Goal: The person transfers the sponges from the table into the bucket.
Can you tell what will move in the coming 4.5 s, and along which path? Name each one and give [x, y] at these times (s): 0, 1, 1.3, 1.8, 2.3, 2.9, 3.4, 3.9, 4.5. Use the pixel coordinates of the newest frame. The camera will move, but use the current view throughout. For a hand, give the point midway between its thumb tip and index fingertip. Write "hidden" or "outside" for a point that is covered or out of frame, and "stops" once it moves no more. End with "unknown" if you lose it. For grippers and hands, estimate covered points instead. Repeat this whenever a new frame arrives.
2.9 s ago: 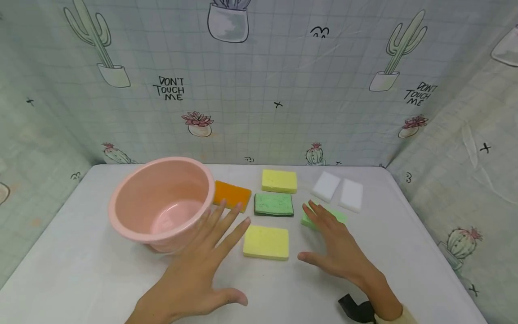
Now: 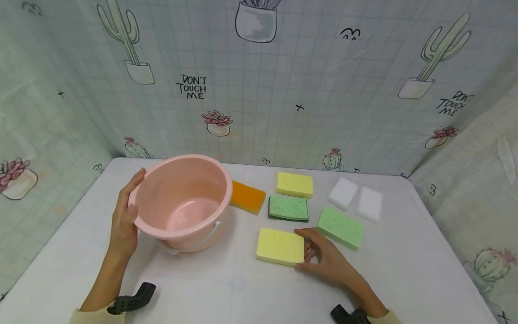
large yellow sponge: [281, 247] [280, 218] [272, 208] [246, 196] [215, 188] [172, 190] [170, 196] [171, 201] [172, 201]
right hand: [293, 249] [297, 225] [289, 215] [265, 204] [235, 192] [193, 191] [188, 193] [185, 202] [188, 194]

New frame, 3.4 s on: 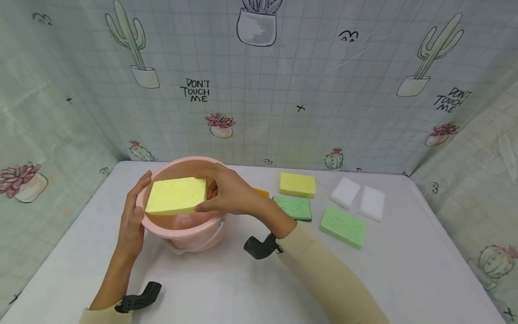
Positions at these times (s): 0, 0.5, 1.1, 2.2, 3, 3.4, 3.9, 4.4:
large yellow sponge: [176, 195] [176, 200] [177, 200] [192, 221] stops
right hand: [193, 192] [190, 201] [193, 194] [192, 189] [231, 189] [254, 192] [259, 197] [258, 202]

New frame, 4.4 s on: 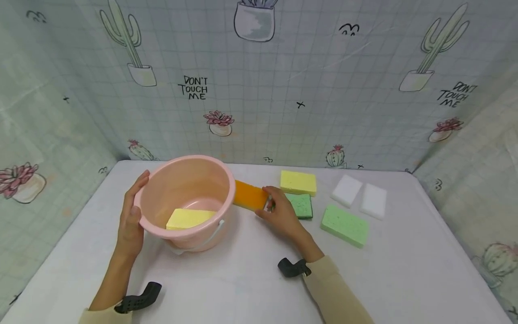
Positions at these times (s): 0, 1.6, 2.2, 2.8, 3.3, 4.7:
orange sponge: [250, 196] [253, 192] [255, 171] [226, 167] [189, 188] [178, 201]
right hand: [258, 201] [263, 200] [270, 182] [244, 177] [211, 192] [194, 196]

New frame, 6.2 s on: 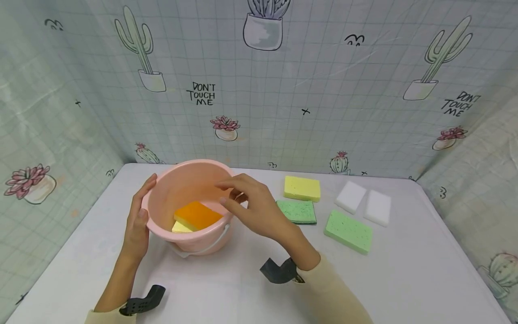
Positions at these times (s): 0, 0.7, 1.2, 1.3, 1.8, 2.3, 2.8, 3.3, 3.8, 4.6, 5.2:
yellow sponge: [302, 188] [302, 188] [302, 188] [302, 188] [303, 186] [302, 186] [302, 185] [301, 185] [303, 183] [289, 161] [251, 156]
right hand: [217, 195] [288, 182] [306, 184] [308, 184] [311, 189] [316, 191] [315, 194] [314, 193] [316, 189] [305, 172] [271, 170]

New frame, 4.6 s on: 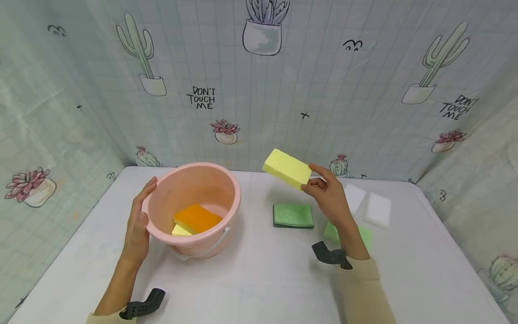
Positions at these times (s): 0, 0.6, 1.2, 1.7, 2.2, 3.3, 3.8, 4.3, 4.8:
yellow sponge: [287, 169] [251, 168] [211, 184] [193, 195] [184, 203] [183, 209] [183, 213] [183, 214] [191, 219]
right hand: [305, 176] [271, 174] [232, 187] [211, 194] [199, 201] [199, 207] [199, 212] [200, 211] [205, 210]

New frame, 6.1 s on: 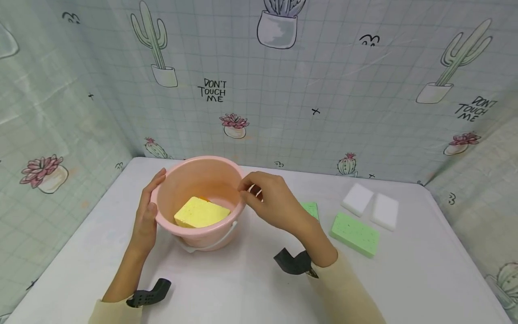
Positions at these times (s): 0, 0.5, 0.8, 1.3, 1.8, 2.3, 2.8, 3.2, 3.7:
green sponge with dark scouring pad: [310, 210] [310, 210] [310, 210] [310, 210] [310, 210] [302, 206] [302, 209] [302, 209] [299, 200]
right hand: [238, 194] [266, 210] [279, 215] [295, 213] [315, 209] [311, 214] [312, 217] [311, 219] [310, 214]

